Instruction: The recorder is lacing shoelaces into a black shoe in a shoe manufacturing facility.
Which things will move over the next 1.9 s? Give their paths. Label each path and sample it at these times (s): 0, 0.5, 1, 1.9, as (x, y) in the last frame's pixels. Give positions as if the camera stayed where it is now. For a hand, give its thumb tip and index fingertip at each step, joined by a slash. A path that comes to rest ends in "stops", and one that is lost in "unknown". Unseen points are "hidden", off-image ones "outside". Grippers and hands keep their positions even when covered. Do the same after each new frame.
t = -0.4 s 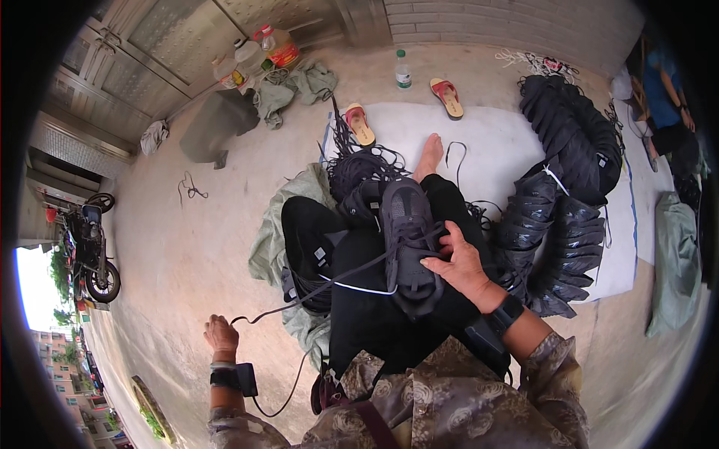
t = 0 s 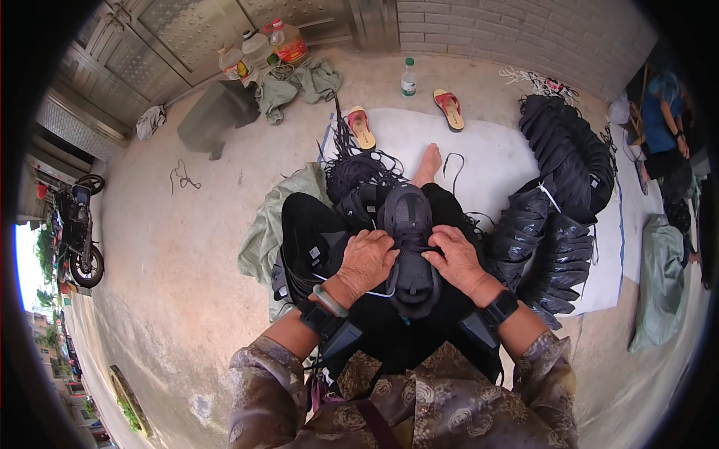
black shoelace: (412, 245) (416, 254) (418, 256) (394, 261)
left hand: (393, 254)/(388, 248) (402, 250)/(392, 248) (406, 255)/(395, 257) (360, 279)/(349, 286)
right hand: (429, 254)/(434, 245) (432, 235)/(428, 239) (418, 244)/(424, 245) (428, 268)/(438, 258)

